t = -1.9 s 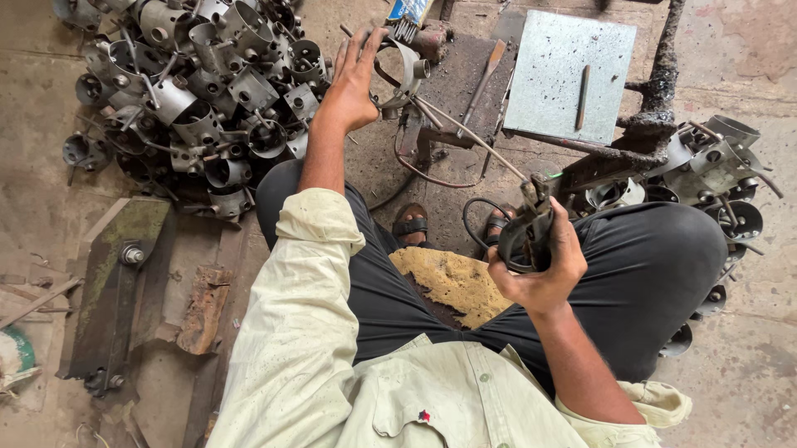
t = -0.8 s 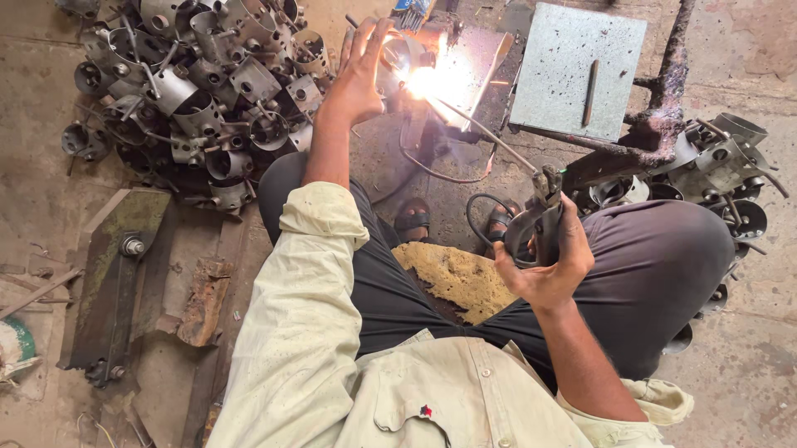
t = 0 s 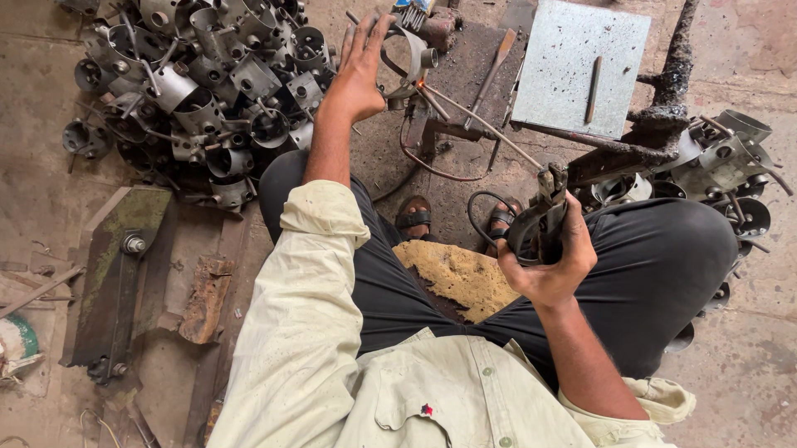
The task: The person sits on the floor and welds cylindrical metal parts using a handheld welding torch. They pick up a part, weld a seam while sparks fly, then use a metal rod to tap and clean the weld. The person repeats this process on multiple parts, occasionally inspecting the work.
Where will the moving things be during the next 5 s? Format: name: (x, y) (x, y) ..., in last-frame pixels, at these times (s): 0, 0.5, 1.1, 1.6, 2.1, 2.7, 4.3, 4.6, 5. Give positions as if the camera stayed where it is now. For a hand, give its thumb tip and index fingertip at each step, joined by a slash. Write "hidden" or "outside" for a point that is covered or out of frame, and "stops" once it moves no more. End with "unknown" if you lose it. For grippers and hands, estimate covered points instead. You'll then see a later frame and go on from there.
welding electrode holder with rod: (540, 225) (542, 222) (546, 226) (535, 228) (532, 225) (533, 223) (605, 328) (585, 336) (596, 345)
metal cylinder part with rods: (403, 60) (402, 59) (403, 60) (405, 62) (404, 60) (401, 60) hidden (288, 8) (365, 31)
metal cylinder part with rods: (680, 336) (680, 336) (680, 336) (680, 336) (680, 336) (680, 336) (680, 336) (680, 336) (700, 394)
right hand: (511, 236)/(565, 187) (506, 237)/(566, 188) (511, 239)/(569, 193) (506, 239)/(558, 190) (502, 238)/(556, 189) (501, 234)/(557, 189) (641, 328)/(616, 324) (630, 339)/(600, 328) (658, 361)/(657, 355)

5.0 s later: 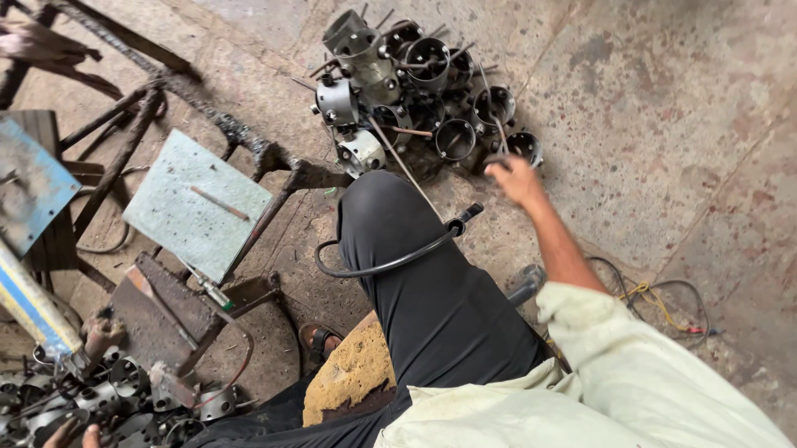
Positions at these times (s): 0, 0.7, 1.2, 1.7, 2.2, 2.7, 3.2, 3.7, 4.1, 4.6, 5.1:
metal cylinder part with rods: (62, 436) outside outside hidden hidden hidden hidden hidden hidden hidden hidden
metal cylinder part with rods: (522, 149) (498, 209) (482, 183) (185, 280) (131, 441) outside (138, 412) (120, 413) (117, 420) (120, 421) (126, 420)
flat steel chisel: (162, 307) (162, 307) (162, 307) (162, 307) (162, 307) (162, 307) (175, 257) (191, 297) (184, 329) (145, 368) (158, 381)
left hand: (93, 396)/(72, 399) (92, 423)/(75, 419) outside (175, 420)/(130, 389) outside/(118, 428) outside (206, 390)/(162, 379) (191, 389)/(84, 410) (163, 412)/(78, 417) (170, 406)/(76, 421) (172, 410)/(83, 420)
right hand: (488, 170)/(487, 161) (480, 230)/(490, 202) (477, 161)/(490, 161) (246, 267)/(238, 263) (181, 386)/(167, 379) (212, 335)/(190, 351) (132, 275)/(126, 273) (151, 321)/(143, 308) (154, 367)/(149, 358) (114, 422)/(103, 416) (119, 419)/(114, 418)

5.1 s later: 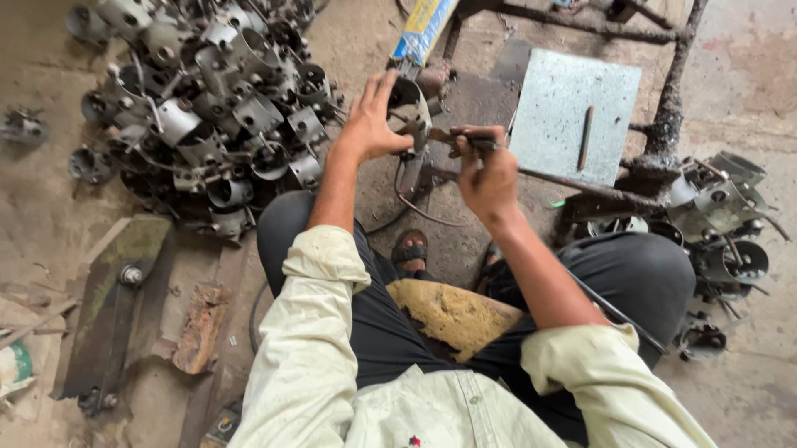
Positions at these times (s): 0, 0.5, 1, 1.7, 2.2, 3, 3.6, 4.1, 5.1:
metal cylinder part with rods: (408, 112) (406, 113) (406, 115) (402, 115) (399, 110) (415, 141) (420, 141) (403, 115) (401, 116)
flat steel chisel: (463, 139) (496, 119) (468, 137) (456, 139) (452, 141) (575, 102) (578, 113) (546, 122) (471, 124)
left hand: (405, 144)/(389, 66) (405, 141)/(390, 68) (400, 143)/(395, 69) (394, 144)/(395, 70) (397, 144)/(392, 69) (387, 135)/(380, 140) (393, 142)/(397, 84) (379, 101)/(371, 80) (405, 102)/(370, 79)
right hand: (473, 134)/(477, 129) (492, 131)/(492, 126) (472, 137)/(466, 131) (464, 131)/(465, 135) (473, 135)/(460, 135) (600, 94)/(587, 96) (597, 100)/(595, 96) (566, 110)/(560, 108) (468, 114)/(471, 115)

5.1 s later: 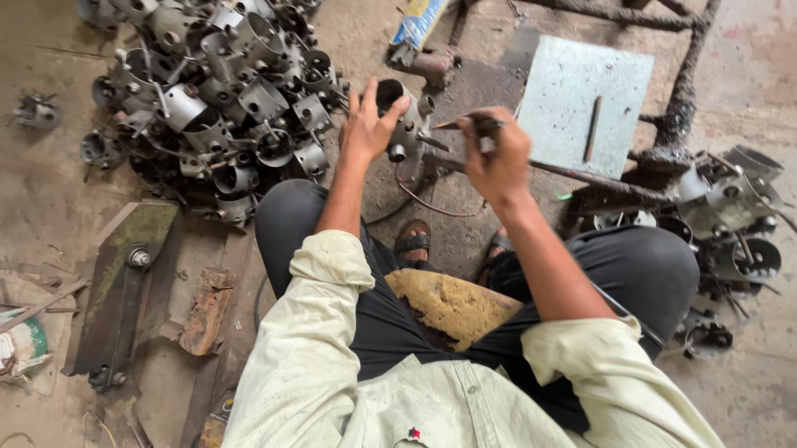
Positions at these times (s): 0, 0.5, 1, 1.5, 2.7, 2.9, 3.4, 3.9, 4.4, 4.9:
welding electrode holder with rod: hidden hidden hidden hidden hidden hidden hidden outside (559, 277) (556, 287)
flat steel chisel: (471, 124) (462, 139) (468, 133) (446, 139) (481, 129) stops
left hand: (404, 100)/(369, 75) (402, 101)/(370, 75) (402, 103)/(370, 74) (399, 101)/(370, 76) (387, 157)/(387, 79) (386, 163)/(375, 89) (387, 164)/(371, 97) (383, 161)/(373, 109) (388, 161)/(373, 91) (389, 155)/(374, 79)
right hand: (467, 117)/(469, 118) (466, 132)/(466, 128) (462, 129)/(461, 126) (453, 136)/(450, 131) (648, 203)/(648, 171) (774, 353)/(749, 378) (692, 356)/(664, 336) outside (525, 302)/(612, 280) (516, 307)/(587, 293)

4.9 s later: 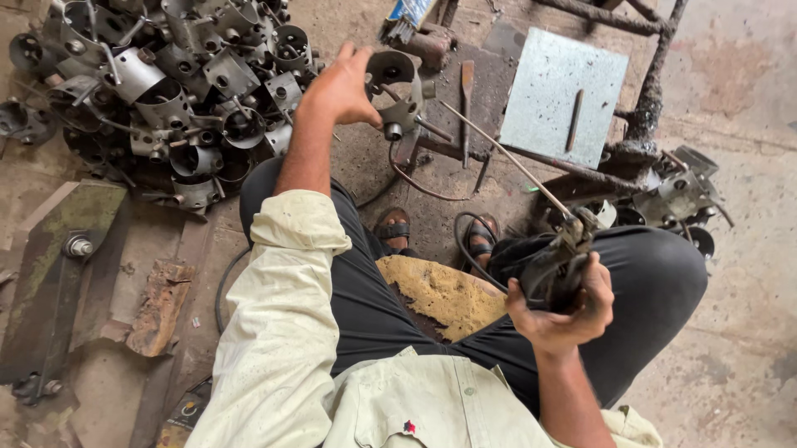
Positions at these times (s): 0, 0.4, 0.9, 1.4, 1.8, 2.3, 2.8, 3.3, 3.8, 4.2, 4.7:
welding electrode holder with rod: (558, 264) (546, 264) (533, 259) (545, 260) (568, 270) (533, 262) (529, 263) (527, 261) (527, 261) (530, 259) (542, 263)
left hand: (379, 131)/(366, 50) (372, 123)/(357, 32) (375, 125)/(356, 36) (375, 126)/(358, 38) (375, 122)/(359, 33) stops
right hand: (517, 285)/(590, 269) (509, 280)/(578, 263) (498, 272)/(560, 255) (504, 274)/(567, 256) (514, 274)/(597, 276) (497, 275)/(564, 262) (495, 273)/(560, 259) (495, 271)/(556, 255) (492, 272)/(554, 255) (489, 275)/(554, 252) (497, 275)/(567, 262)

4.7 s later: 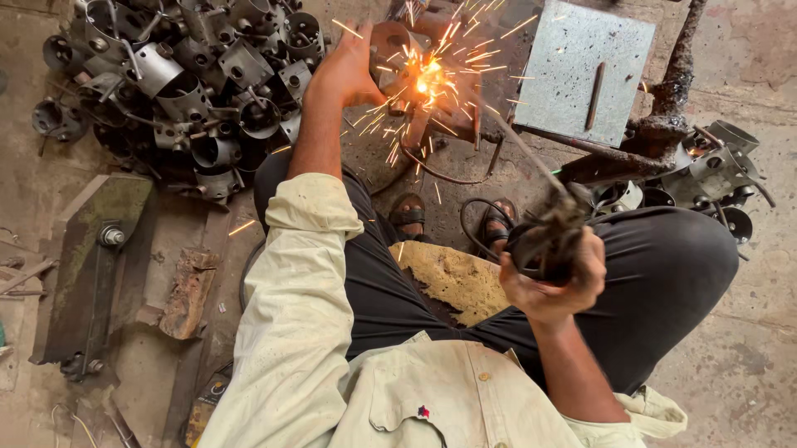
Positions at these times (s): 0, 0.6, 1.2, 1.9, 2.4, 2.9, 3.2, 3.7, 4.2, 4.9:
welding electrode holder with rod: (549, 240) (576, 235) (539, 232) (596, 231) (560, 228) (573, 229) (612, 229) (635, 227) (636, 223) (570, 244)
metal cylinder part with rods: (398, 62) (401, 63) (399, 64) (401, 66) (401, 64) (402, 65) (407, 73) (418, 96) (393, 89) (399, 72)
left hand: (383, 107)/(366, 14) (383, 104)/(366, 14) (381, 105)/(365, 15) (383, 104)/(369, 18) (382, 107)/(367, 18) (381, 107)/(378, 14) (401, 109)/(375, 23) (418, 66)/(410, 53) (354, 86)/(360, 45) (392, 103)/(371, 22)
right hand: (504, 254)/(575, 238) (528, 249)/(605, 235) (500, 247)/(566, 219) (546, 245)/(627, 231) (523, 248)/(593, 222) (534, 246)/(607, 221) (566, 241)/(644, 223) (588, 237)/(664, 224) (589, 238)/(665, 224) (524, 255)/(602, 240)

